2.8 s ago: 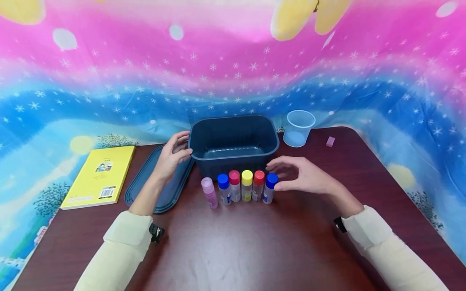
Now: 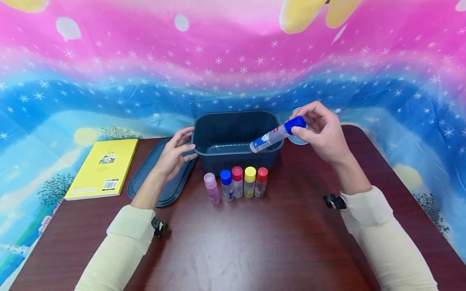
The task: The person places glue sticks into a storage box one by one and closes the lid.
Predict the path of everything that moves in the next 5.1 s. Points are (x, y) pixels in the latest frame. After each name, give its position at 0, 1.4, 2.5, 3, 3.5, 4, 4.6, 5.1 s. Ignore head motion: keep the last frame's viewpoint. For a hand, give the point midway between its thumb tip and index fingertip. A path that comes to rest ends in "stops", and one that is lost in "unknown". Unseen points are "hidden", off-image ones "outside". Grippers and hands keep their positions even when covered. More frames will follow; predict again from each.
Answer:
blue-capped glue stick: (277, 134) (257, 120) (247, 128) (245, 132) stops
right hand: (298, 123) (264, 106) (248, 112) (245, 120) (244, 124) (245, 121) (252, 114) (259, 119)

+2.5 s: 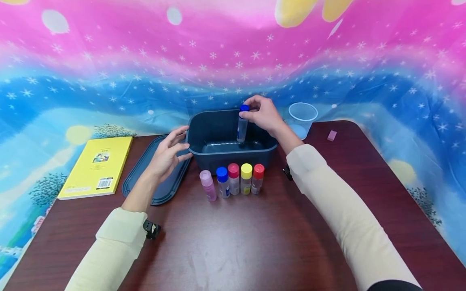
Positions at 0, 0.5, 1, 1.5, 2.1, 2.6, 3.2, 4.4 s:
right hand: (244, 109) (241, 116) (241, 121) (241, 117) (248, 110) (255, 115) (262, 130) (259, 169)

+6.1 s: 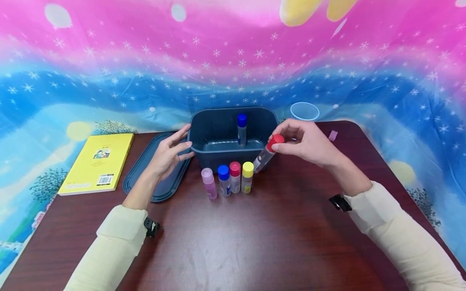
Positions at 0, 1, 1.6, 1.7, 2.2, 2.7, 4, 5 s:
red-capped glue stick: (268, 154) (260, 137) (256, 128) (255, 127) (252, 126) (249, 127) (246, 135) (245, 136)
right hand: (276, 143) (275, 122) (271, 113) (270, 113) (263, 112) (253, 113) (244, 126) (246, 123)

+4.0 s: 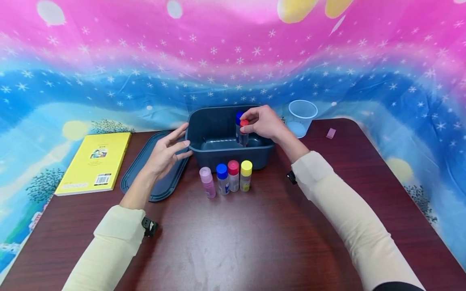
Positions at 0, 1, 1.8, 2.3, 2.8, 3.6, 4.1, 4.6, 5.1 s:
yellow-capped glue stick: (245, 176) (245, 176) (245, 176) (245, 176) (245, 176) (245, 176) (246, 176) (249, 172) (256, 153)
right hand: (242, 125) (244, 122) (247, 122) (251, 134) (250, 149) (245, 168) (245, 169) (250, 164) (261, 140)

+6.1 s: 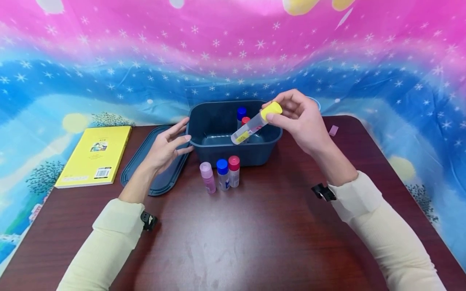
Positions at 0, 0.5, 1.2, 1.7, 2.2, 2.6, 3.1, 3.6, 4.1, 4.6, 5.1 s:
yellow-capped glue stick: (256, 123) (256, 122) (251, 129) (249, 132) stops
right hand: (272, 110) (267, 108) (252, 119) (248, 129) (248, 133) (248, 133) (247, 133) (248, 127) (262, 113) (276, 109) (282, 109)

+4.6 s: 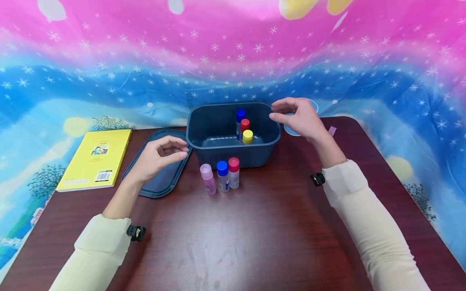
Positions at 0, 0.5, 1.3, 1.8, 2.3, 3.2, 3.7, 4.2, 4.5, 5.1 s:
pink glue stick: (208, 179) (208, 179) (209, 179) (209, 179) (201, 169) (186, 134) (196, 124) (208, 125) (218, 129) (227, 131)
left hand: (187, 149) (200, 161) (210, 168) (209, 171) (198, 156) (169, 117) (181, 113) (203, 111) (219, 117) (231, 121)

